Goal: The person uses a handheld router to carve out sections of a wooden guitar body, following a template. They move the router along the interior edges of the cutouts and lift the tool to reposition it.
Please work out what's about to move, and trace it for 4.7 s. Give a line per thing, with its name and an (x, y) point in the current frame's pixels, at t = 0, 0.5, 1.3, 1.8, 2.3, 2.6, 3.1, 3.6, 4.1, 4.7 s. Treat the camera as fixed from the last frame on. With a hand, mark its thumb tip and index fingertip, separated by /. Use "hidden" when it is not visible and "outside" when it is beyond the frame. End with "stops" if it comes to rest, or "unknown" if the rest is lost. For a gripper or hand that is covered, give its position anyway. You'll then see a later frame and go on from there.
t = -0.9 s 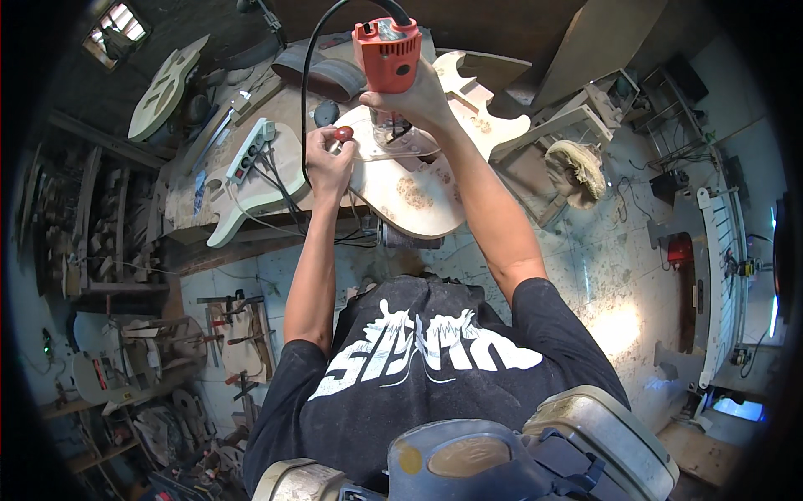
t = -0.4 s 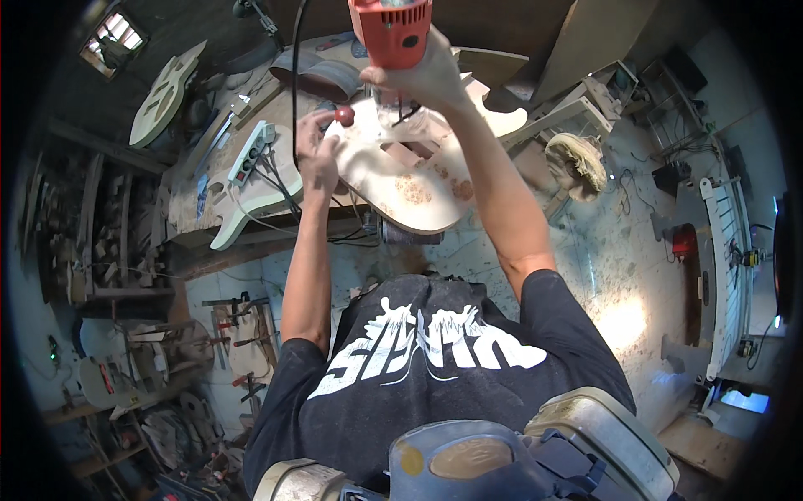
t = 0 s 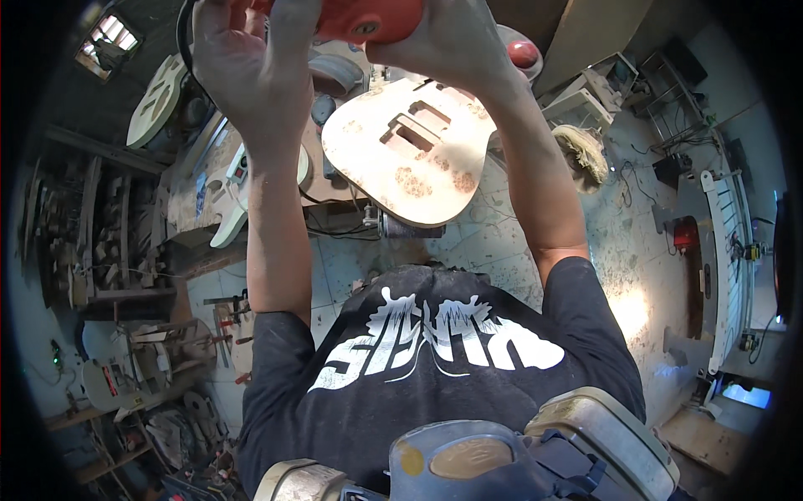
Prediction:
red handheld router: (364, 15) (401, 25) (447, 29) (480, 36) (498, 42) (494, 41) (496, 41) (493, 44) (486, 49) (514, 115)
left hand: outside (310, 21)/(285, 7) (368, 57)/(349, 51) (384, 120)/(374, 117) (382, 125)/(376, 119) (380, 125)/(374, 119) (381, 123)/(373, 122) (381, 126)/(351, 98) (382, 129)/(358, 99) (357, 156)/(358, 140)
right hand: (367, 33)/outside (411, 28)/outside (458, 37)/(463, 1) (493, 40)/(498, 14) (506, 47)/(514, 20) (505, 48)/(510, 19) (504, 53)/(507, 12) (499, 63)/(502, 16) (483, 62)/(493, 19) (505, 142)/(512, 78)

